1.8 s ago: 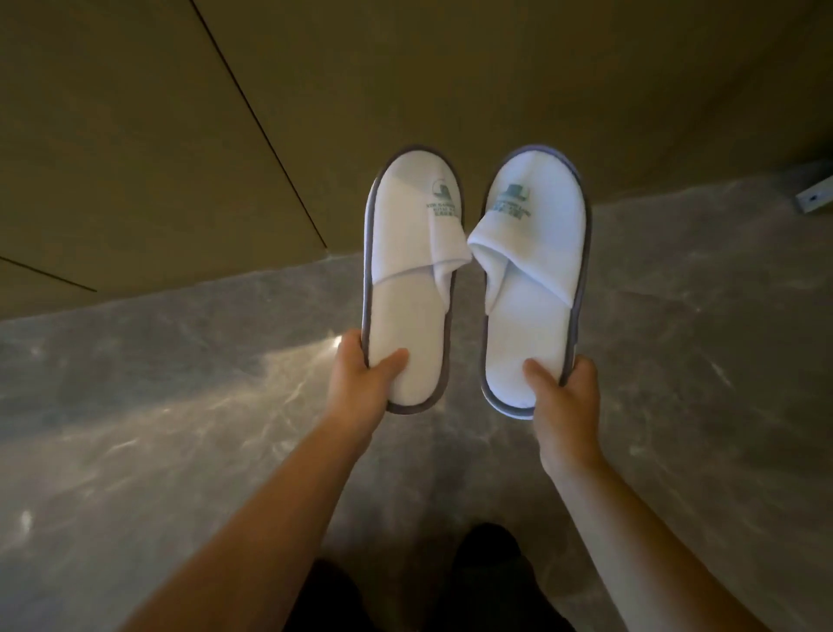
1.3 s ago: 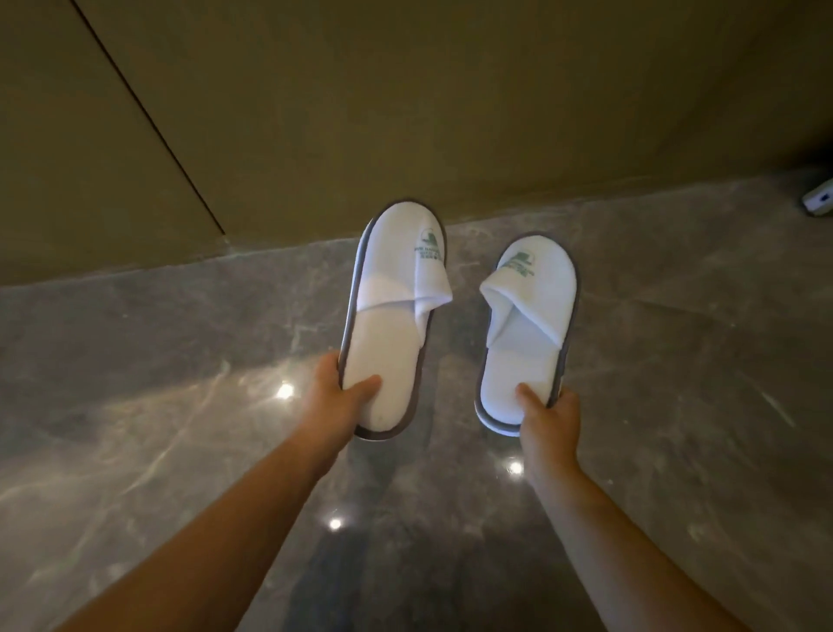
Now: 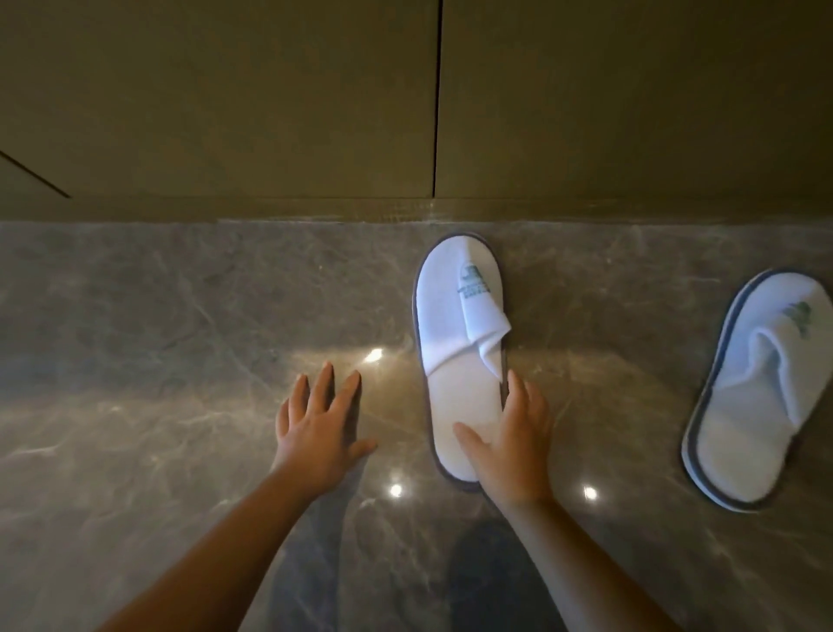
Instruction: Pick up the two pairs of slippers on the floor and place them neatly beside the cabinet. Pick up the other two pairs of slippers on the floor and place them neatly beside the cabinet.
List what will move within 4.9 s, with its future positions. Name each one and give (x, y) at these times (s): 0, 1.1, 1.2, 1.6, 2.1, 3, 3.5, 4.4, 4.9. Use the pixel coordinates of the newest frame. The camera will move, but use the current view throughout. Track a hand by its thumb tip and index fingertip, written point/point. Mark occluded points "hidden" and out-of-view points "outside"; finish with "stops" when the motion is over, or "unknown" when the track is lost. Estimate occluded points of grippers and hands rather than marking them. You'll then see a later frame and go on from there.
white slipper with green logo: (462, 356) (437, 344) (437, 344) (437, 344) (437, 344) (437, 344) (437, 344) (437, 344) hidden
white slipper with green logo: (760, 387) (760, 387) (760, 387) (766, 384) (579, 351) (566, 336) (569, 338) hidden hidden
left hand: (378, 433)/(350, 363) (466, 428)/(453, 359) (478, 433)/(461, 363) (481, 433)/(463, 364) (476, 441)/(461, 365) (474, 456)/(464, 370) (475, 453)/(461, 369) unknown
right hand: (448, 419)/(505, 365) (541, 439)/(586, 395) (592, 444)/(653, 403) (665, 441)/(751, 435) (543, 453)/(606, 399) (526, 438)/(586, 388) (525, 434)/(588, 387) unknown

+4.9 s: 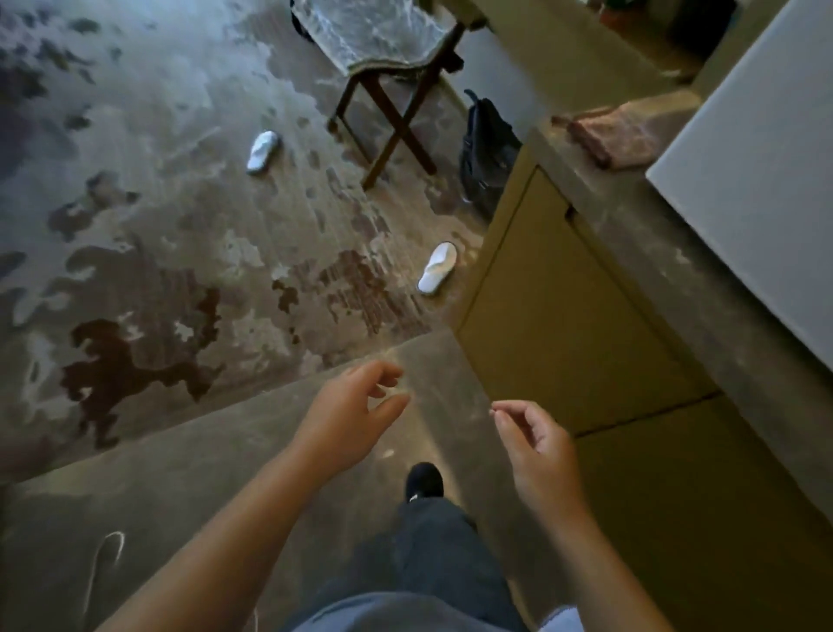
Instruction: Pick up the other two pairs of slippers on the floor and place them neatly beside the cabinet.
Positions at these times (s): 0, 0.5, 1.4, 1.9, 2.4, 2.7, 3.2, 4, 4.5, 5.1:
white slipper with gray trim: (437, 268) (437, 268) (437, 268) (436, 266) (433, 231) (414, 149) outside outside (263, 79) (283, 133)
left hand: (408, 389)/(407, 365) (276, 195)/(276, 188) (382, 159)/(386, 159) (403, 245)/(405, 243) (401, 220)/(405, 219) (381, 137)/(385, 136) outside outside (233, 112)/(227, 110) (261, 170)/(249, 167)
right hand: (495, 408)/(485, 406) (359, 135)/(353, 132) (423, 188)/(433, 188) (418, 272)/(442, 276) (411, 241)/(437, 241) (387, 156)/(417, 160) (288, 2)/outside outside (254, 91)/(270, 84) (274, 146)/(289, 139)

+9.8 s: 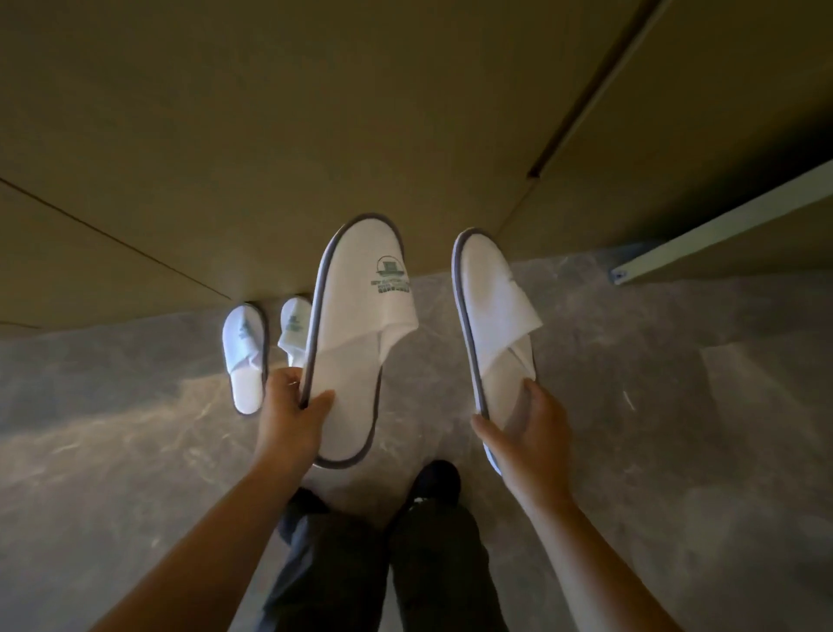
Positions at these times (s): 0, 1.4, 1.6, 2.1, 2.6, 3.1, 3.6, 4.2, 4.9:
white slipper with gray trim: (496, 347) (463, 339) (463, 339) (463, 339) (463, 339) (463, 339) (463, 339) (439, 336) (414, 332)
white slipper with green logo: (357, 339) (398, 333) (384, 341) (374, 340) (367, 340) stops
left hand: (328, 390)/(309, 379) (385, 357)/(379, 349) (365, 353)/(352, 336) (336, 377)/(318, 348) (334, 379)/(318, 350) (334, 378)/(319, 350) (376, 374)/(366, 344) stops
right hand: (466, 416)/(517, 379) (396, 349)/(409, 333) (387, 352)/(394, 339) (355, 376)/(383, 346) (353, 378)/(373, 345) (348, 375)/(369, 345) (413, 376)/(440, 355) (421, 377)/(448, 360) (400, 375)/(425, 354)

